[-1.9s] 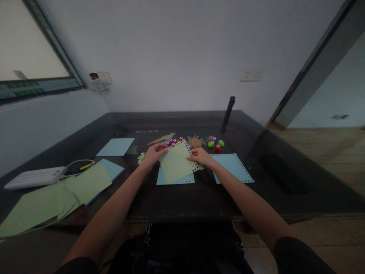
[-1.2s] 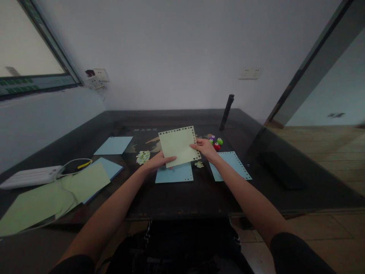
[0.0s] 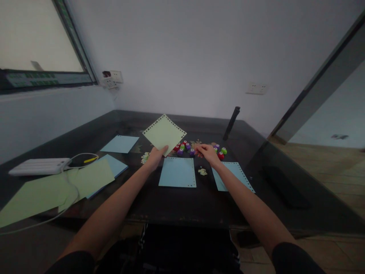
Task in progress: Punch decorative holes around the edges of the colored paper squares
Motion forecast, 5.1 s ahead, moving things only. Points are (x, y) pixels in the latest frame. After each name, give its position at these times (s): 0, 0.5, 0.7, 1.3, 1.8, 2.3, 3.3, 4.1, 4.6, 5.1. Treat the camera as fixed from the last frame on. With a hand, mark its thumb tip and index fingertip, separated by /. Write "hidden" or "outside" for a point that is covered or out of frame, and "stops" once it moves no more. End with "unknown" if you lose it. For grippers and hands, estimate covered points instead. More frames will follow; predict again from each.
green paper square with punched edges: (164, 135) (165, 135) (166, 135) (170, 137) (171, 137) (189, 145) (192, 148) (195, 150) stops
small green craft punch: (182, 147) (182, 147) (182, 147) (191, 148) (200, 150) (210, 160) stops
left hand: (168, 146)/(169, 146) (169, 147)/(170, 146) (169, 148)/(170, 147) (172, 150)/(173, 149) (176, 150)/(177, 149) (192, 163)/(192, 160) (192, 164)/(193, 166) (194, 166)/(194, 166) (193, 167)/(193, 169) (194, 167)/(194, 169)
right hand: (196, 146)/(195, 151) (186, 145)/(185, 145) (183, 146)/(184, 146) (182, 150)/(184, 147) (199, 153)/(201, 147) (212, 161)/(211, 156) (212, 163)/(214, 158) (210, 164)/(212, 161) stops

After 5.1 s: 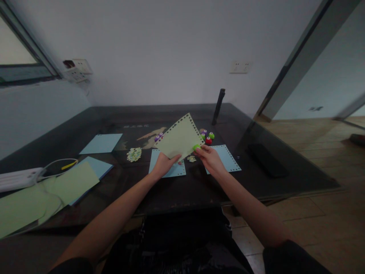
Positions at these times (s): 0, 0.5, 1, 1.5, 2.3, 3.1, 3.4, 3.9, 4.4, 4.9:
green paper square with punched edges: (181, 139) (180, 139) (181, 139) (180, 139) (180, 139) (179, 139) (178, 137) (173, 134) (174, 134) (176, 135)
right hand: (196, 149)/(197, 148) (195, 149)/(197, 148) (195, 150)/(197, 148) (195, 150)/(197, 148) (197, 149)/(199, 148) (196, 150)/(197, 146) (196, 151)/(197, 146) (197, 149)/(194, 149) (201, 143)/(195, 151) (198, 147)/(199, 154)

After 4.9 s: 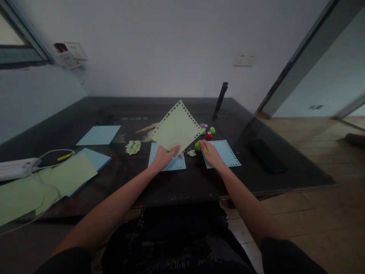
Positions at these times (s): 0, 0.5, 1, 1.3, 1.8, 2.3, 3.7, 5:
green paper square with punched edges: (177, 128) (176, 128) (175, 130) (177, 131) (178, 130) (180, 133) (185, 138) (220, 152)
small green craft punch: (198, 145) (198, 145) (213, 131) (208, 134) (210, 134) (220, 131) hidden (215, 132)
left hand: (179, 147)/(181, 150) (177, 146)/(179, 151) (178, 147)/(179, 149) (177, 148)/(178, 153) (179, 148)/(179, 154) (179, 150)/(179, 153) (182, 152)/(182, 155) (205, 152)/(207, 151)
right hand: (199, 141)/(199, 149) (198, 142)/(195, 141) (209, 135)/(210, 131) (205, 137)/(206, 136) (208, 136)/(208, 134) (218, 132)/(218, 130) (197, 129)/(198, 130) (230, 148)/(230, 142)

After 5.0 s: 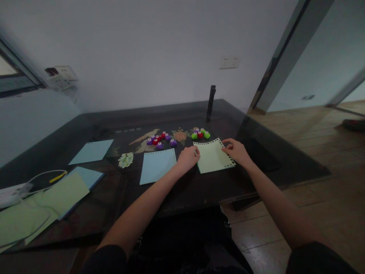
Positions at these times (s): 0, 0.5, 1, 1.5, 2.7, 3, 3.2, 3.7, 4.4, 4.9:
blue paper square with punched edges: (159, 165) (159, 165) (159, 165) (159, 165) (155, 167) (155, 165) (154, 162) (159, 147) (160, 145) (170, 131)
left hand: (198, 157)/(199, 156) (197, 158)/(199, 156) (197, 155)/(198, 153) (156, 156)/(157, 152) (160, 159)/(156, 152) (158, 155)/(154, 151) (154, 151)/(149, 142) (155, 150)/(157, 151) stops
right hand: (223, 150)/(222, 144) (222, 151)/(221, 145) (223, 150)/(220, 147) (184, 153)/(182, 152) (171, 155)/(172, 150) (170, 157)/(173, 155) (171, 154)/(174, 154) (177, 141)/(180, 141) (177, 149)/(177, 148) (184, 138)/(185, 137)

